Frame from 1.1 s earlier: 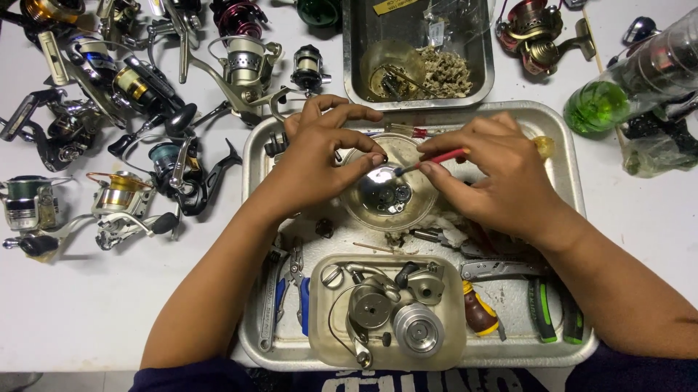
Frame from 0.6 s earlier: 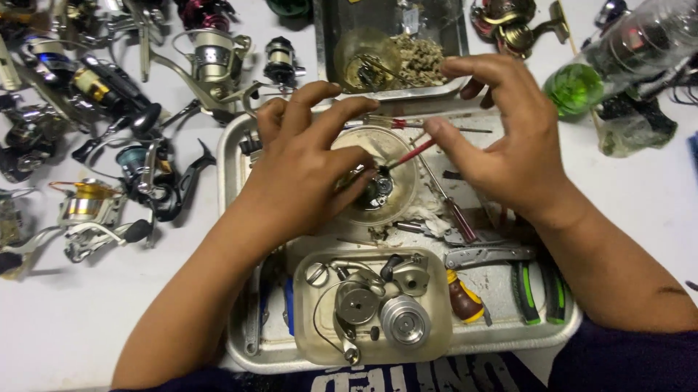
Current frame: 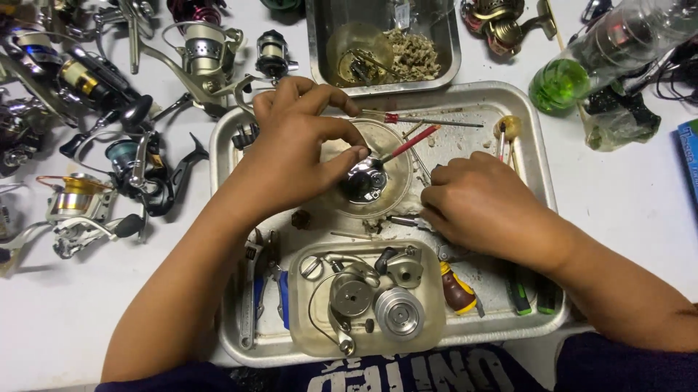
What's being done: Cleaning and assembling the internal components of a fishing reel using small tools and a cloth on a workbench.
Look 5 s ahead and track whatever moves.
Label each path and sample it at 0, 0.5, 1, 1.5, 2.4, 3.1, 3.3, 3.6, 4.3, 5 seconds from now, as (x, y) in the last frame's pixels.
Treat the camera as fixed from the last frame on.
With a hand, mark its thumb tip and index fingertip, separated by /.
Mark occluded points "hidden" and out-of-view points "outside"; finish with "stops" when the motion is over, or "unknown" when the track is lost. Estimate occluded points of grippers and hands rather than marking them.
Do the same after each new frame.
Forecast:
crumpled white cloth: (428, 223) (457, 172) (499, 110) (406, 59) (373, 56) (369, 82) (369, 85) (370, 86) (364, 79) (364, 71)
tiny dark ring-shaped reel part: (368, 151) (365, 129) (372, 115) (392, 30) hidden (365, 54) (364, 54) (366, 55) (357, 50) (367, 55)
left hand: (365, 157)/(361, 152) (364, 131)/(362, 128) (369, 116)/(367, 116) (393, 40)/(394, 37) (371, 32)/(373, 9) (364, 65)/(359, 45) (364, 69)/(360, 49) (362, 62)/(364, 53) (354, 57)/(358, 62) (363, 63)/(363, 58)
right hand: (422, 214)/(444, 210) (500, 146)/(488, 146) (498, 56)/(492, 53) (412, 15)/(394, 14) (377, 18)/(383, 13) (381, 57)/(371, 41) (370, 70)/(367, 47) (379, 62)/(370, 29) (378, 52)/(377, 43) (372, 57)/(374, 51)

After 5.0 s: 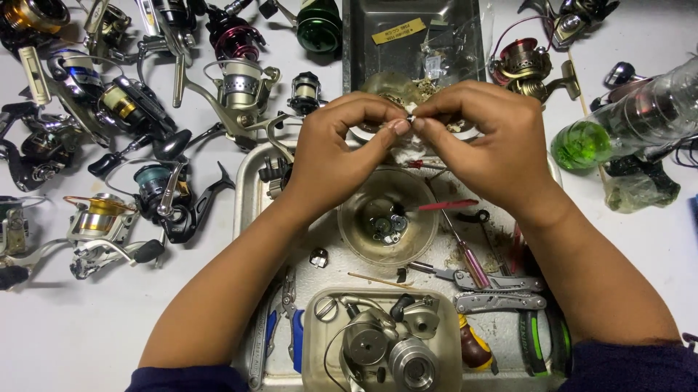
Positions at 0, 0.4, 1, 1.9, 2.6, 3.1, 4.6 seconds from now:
crumpled white cloth: (408, 136) (409, 155) (399, 154) (404, 152) (420, 139) (402, 123) (464, 143)
left hand: (406, 126)/(405, 121) (407, 133)/(400, 126) (402, 129)/(406, 108) (398, 128)/(394, 96) (421, 151)/(423, 106) (378, 133)/(393, 114) (474, 128)/(485, 119)
right hand: (414, 121)/(417, 116) (412, 129)/(418, 119) (408, 124)/(412, 122) (420, 125)/(416, 120) (425, 107)/(422, 88) (404, 123)/(394, 102) (487, 127)/(494, 120)

